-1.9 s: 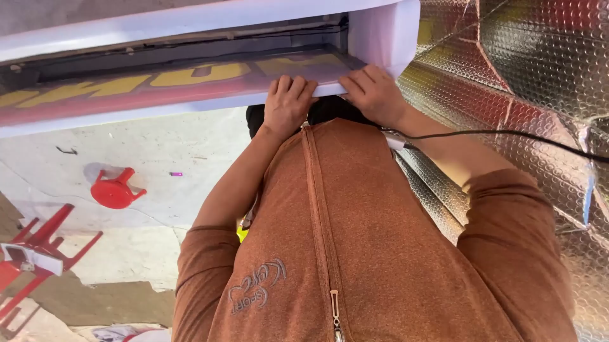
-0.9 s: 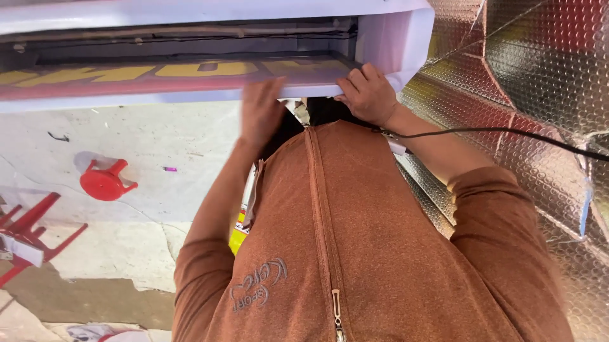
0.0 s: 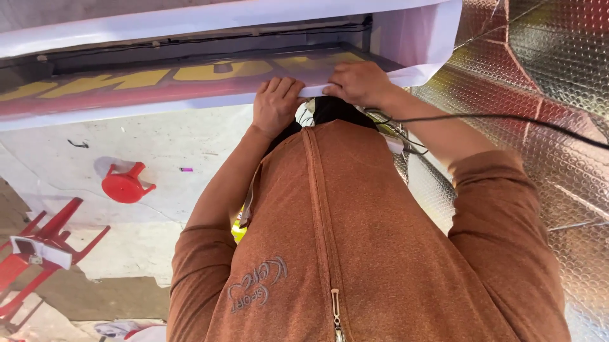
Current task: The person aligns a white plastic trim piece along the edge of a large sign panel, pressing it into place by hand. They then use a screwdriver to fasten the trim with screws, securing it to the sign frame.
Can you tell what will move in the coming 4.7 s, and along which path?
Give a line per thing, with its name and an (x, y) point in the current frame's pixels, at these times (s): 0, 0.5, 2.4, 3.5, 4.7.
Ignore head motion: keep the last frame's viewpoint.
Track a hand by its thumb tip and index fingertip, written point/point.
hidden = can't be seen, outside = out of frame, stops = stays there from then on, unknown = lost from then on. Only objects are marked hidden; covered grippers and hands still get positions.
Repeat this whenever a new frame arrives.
printed sign sheet with white edge: (219, 85) (213, 86) (178, 95) (210, 97) (225, 79)
left hand: (306, 91)/(301, 86) (305, 93)/(299, 86) (271, 99)/(267, 91) (385, 76)/(377, 78) (388, 77)/(378, 75)
right hand: (324, 90)/(334, 87) (318, 90)/(323, 76) unknown

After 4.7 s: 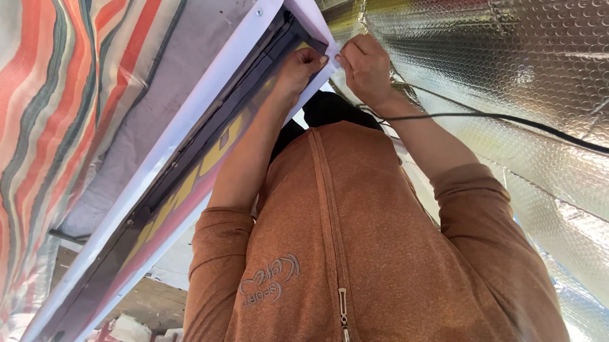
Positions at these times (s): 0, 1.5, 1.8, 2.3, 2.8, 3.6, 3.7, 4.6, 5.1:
printed sign sheet with white edge: (200, 179) (196, 176) (195, 182) (195, 183) (193, 188) (188, 203) stops
left hand: (328, 57)/(318, 64) (311, 79)/(309, 65) (322, 89)/(317, 74) (316, 98)/(311, 81) (313, 98)/(303, 92) (308, 88)/(317, 63) (304, 89)/(319, 60) (310, 89)/(328, 48) (300, 93)/(330, 45)
right hand: (337, 49)/(349, 60) (333, 76)/(330, 65) (334, 77)/(323, 64) (322, 73)/(331, 65) (326, 89)/(321, 75) (336, 49)/(351, 59) (337, 53)/(347, 53) (326, 56)/(332, 47) (336, 45)/(344, 48)

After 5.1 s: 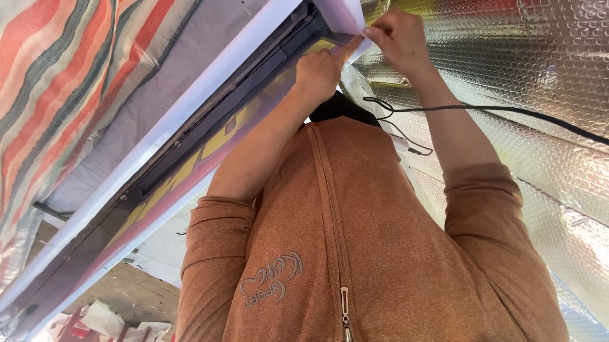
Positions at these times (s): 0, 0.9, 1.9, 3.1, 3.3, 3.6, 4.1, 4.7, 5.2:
left hand: (322, 79)/(359, 34) (325, 76)/(356, 34) (324, 76)/(359, 35) (327, 76)/(356, 35) (320, 77)/(347, 38) (321, 77)/(332, 47) (357, 29)/(352, 34) (360, 33)/(354, 37) (336, 61)/(348, 53)
right hand: (364, 34)/(372, 39) (362, 31)/(374, 40) (375, 35)/(379, 44) (361, 50)/(364, 38) (359, 48)/(363, 33) (358, 49)/(366, 32) (359, 50)/(369, 46) stops

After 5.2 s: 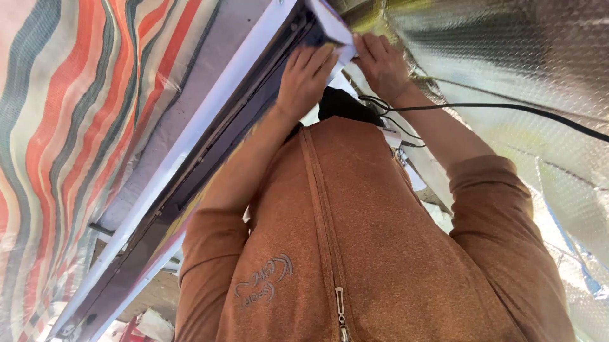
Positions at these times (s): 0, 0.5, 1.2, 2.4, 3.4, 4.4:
printed sign sheet with white edge: (202, 190) (211, 192) (209, 190) (210, 191) (223, 169) (229, 160)
left hand: (326, 64)/(336, 54) (318, 90)/(321, 78) (274, 145)/(271, 132) (292, 135)/(275, 131) (291, 137)/(274, 132) (309, 100)/(302, 96)
right hand: (352, 52)/(355, 33) (345, 69)/(347, 46) (334, 70)/(330, 61) (288, 134)/(290, 109) (317, 66)/(325, 67) (323, 84)/(324, 67)

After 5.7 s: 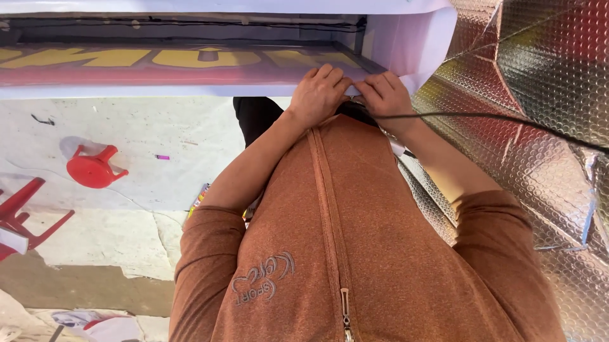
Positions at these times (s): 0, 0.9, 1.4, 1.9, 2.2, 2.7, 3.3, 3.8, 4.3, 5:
printed sign sheet with white edge: (209, 72) (207, 73) (203, 74) (199, 75) (183, 74) (171, 74) (166, 73) (163, 73) (169, 71) (179, 70)
left hand: (347, 93)/(346, 83) (317, 93)/(304, 81) (312, 96)/(306, 79) (313, 87)/(318, 90) (260, 73)/(265, 66) (223, 80)/(218, 89) (237, 85)/(233, 87) (232, 84)/(231, 82) (241, 102)/(243, 86) (267, 98)/(269, 84)
right hand: (353, 94)/(358, 84) (320, 96)/(327, 81) (319, 102)/(319, 84) (299, 123)/(302, 115) (294, 107)/(283, 98) (258, 80)/(268, 82) (255, 82)/(264, 79) (242, 99)/(256, 85) (279, 99)/(286, 84) (298, 92)/(305, 69)

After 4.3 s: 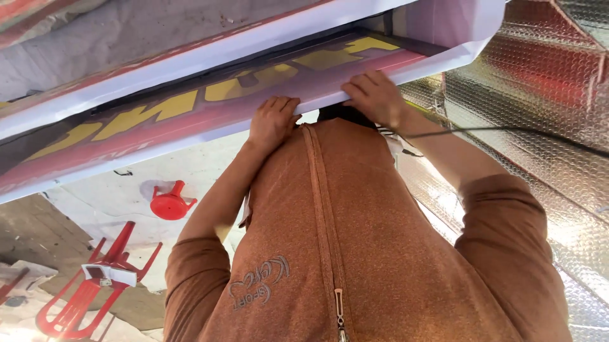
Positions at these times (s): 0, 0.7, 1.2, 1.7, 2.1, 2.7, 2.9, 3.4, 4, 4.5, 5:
printed sign sheet with white edge: (238, 106) (247, 103) (248, 108) (255, 105) (251, 100) (246, 103) (249, 99) (258, 98) (262, 96) (266, 98) (268, 99)
left hand: (299, 115)/(299, 100) (322, 105)/(323, 91) (345, 103)/(343, 86) (380, 88)/(368, 78) (386, 84)/(364, 78) (382, 88)/(359, 80) (381, 91)/(359, 81) (382, 94)/(360, 89) (380, 91)/(359, 85) (380, 87)/(375, 78) (377, 84)/(373, 80)
right hand: (337, 103)/(341, 88) (354, 92)/(356, 69) (377, 89)/(382, 72) (401, 84)/(398, 61) (395, 78)/(411, 63) (393, 91)/(404, 70) (390, 86)/(405, 74) (385, 70)/(396, 82) (390, 89)/(404, 72) (387, 86)/(402, 71) (406, 80)/(410, 68)

